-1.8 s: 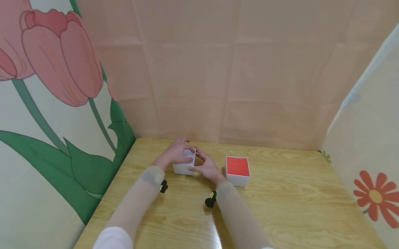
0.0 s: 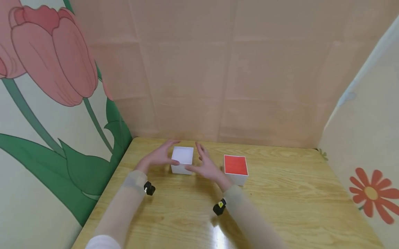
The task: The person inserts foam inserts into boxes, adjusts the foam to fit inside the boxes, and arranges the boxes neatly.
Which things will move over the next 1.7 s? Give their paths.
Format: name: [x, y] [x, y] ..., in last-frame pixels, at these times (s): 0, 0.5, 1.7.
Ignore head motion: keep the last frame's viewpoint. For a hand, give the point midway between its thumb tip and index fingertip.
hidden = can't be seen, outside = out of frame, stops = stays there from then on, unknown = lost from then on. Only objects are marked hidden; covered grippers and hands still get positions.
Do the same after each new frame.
right hand: [198, 153] [226, 153] [247, 166]

